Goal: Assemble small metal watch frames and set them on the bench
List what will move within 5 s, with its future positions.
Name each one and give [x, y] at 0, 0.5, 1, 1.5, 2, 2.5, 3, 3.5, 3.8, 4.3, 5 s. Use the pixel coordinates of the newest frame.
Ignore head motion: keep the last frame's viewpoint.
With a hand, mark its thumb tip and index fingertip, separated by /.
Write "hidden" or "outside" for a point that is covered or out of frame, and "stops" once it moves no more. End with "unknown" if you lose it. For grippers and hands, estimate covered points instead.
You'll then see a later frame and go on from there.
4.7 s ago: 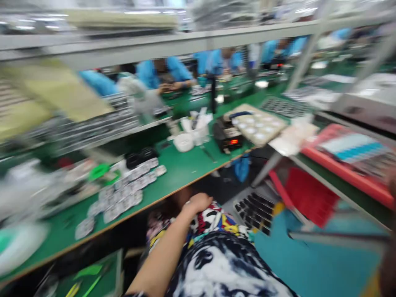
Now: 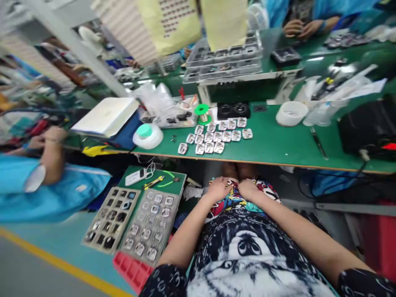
green-edged watch frame: [219, 148] [219, 148] [221, 150] [233, 159] [238, 171] [237, 175] [241, 177] [242, 178] [242, 179] [241, 178] [244, 179]
silver watch inner module: hidden hidden hidden hidden hidden [244, 174] [248, 175] [249, 177] [249, 177] [249, 178] [254, 178]
left hand: [232, 186]/[230, 183] [224, 149]/[215, 143] [226, 148]/[221, 146] [239, 163]/[236, 152] [243, 178]/[242, 163] [242, 182]/[242, 167] [244, 184]/[244, 168] [245, 186]/[245, 170] [244, 186]/[244, 170] [244, 183]/[242, 168] [247, 187]/[249, 170]
right hand: [236, 192]/[239, 187] [241, 190]/[244, 188] [233, 189]/[236, 187] [244, 179]/[241, 173] [242, 176]/[243, 163] [242, 180]/[244, 169] [247, 180]/[248, 170] [247, 180]/[248, 171] [247, 181]/[248, 171] [246, 183]/[250, 173] [251, 182]/[255, 174]

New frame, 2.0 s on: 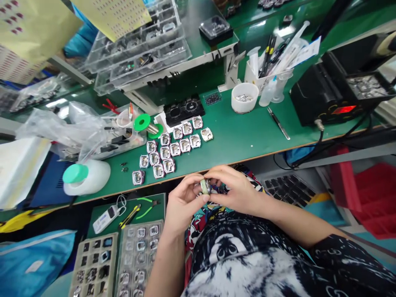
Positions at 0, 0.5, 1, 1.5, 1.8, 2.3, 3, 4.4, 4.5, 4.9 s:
green-edged watch frame: [205, 186] [206, 190] [210, 190] [211, 192] [211, 192] [210, 193] [212, 195] stops
silver watch inner module: hidden [211, 189] [215, 188] [216, 191] [217, 191] [217, 192] [221, 192] [227, 192] stops
left hand: [210, 196]/[203, 179] [210, 200]/[206, 183] [213, 200]/[208, 183] [215, 202]/[209, 185] [215, 202]/[208, 185] [213, 199]/[206, 184] [216, 204]/[211, 189] [219, 207]/[211, 190] stops
right hand: [208, 193]/[204, 179] [211, 195]/[208, 184] [216, 193]/[213, 183] [216, 196]/[213, 185] [216, 196]/[213, 185] [215, 200]/[215, 188] [219, 197]/[220, 189] [222, 201]/[227, 188] [222, 201]/[227, 188] [223, 200]/[226, 193]

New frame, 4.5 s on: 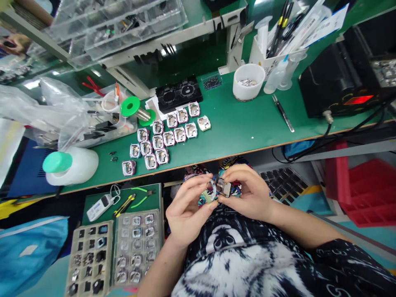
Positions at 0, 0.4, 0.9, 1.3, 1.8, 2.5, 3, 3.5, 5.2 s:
green-edged watch frame: [210, 192] [211, 191] [209, 189] [207, 186] [207, 186] [208, 185] [207, 184] [206, 184] hidden
silver watch inner module: [224, 188] [223, 191] [223, 190] [224, 187] [229, 189] [247, 186] [260, 183] [263, 180] hidden
left hand: [216, 203]/[207, 187] [216, 200]/[209, 188] [215, 200]/[206, 184] [213, 196]/[205, 180] [211, 196]/[203, 179] [210, 194]/[202, 177] [208, 193]/[202, 176] [205, 191]/[201, 175] [120, 216]/[119, 222]
right hand: [218, 196]/[225, 183] [219, 196]/[223, 190] [219, 196]/[224, 189] [218, 195]/[225, 183] [221, 196]/[231, 183] [235, 194]/[248, 178] [244, 190]/[263, 175] [248, 188]/[268, 173] unknown

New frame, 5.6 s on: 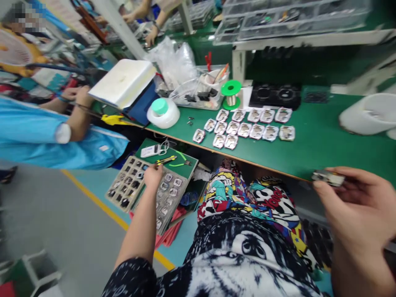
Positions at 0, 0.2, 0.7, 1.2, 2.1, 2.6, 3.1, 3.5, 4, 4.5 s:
silver watch inner module: [329, 177] [326, 166] [325, 159] [343, 165] [359, 169] stops
purple-edged watch frame: [231, 142] [231, 142] [231, 142] [234, 144] [276, 190] [270, 193] [267, 196] [269, 198] [267, 195] [270, 197]
silver watch inner module: hidden hidden hidden hidden [287, 192] [281, 198] [282, 200] [286, 203] [290, 207] [291, 209]
left hand: [162, 164]/[161, 167] [173, 154]/[172, 153] [236, 150]/[229, 136] [241, 146]/[240, 139] [279, 202]/[280, 184] [274, 205]/[279, 187] [270, 208]/[275, 189] [272, 210]/[276, 192] [271, 207]/[275, 188] [270, 210]/[277, 192]
right hand: [308, 180]/[335, 168] [312, 167]/[333, 156] [313, 162]/[330, 155] [336, 168]/[350, 163] [278, 199]/[283, 181] [277, 200]/[279, 188] [274, 206]/[281, 192] [277, 210]/[285, 194] [276, 213]/[293, 200] [280, 210]/[300, 204]

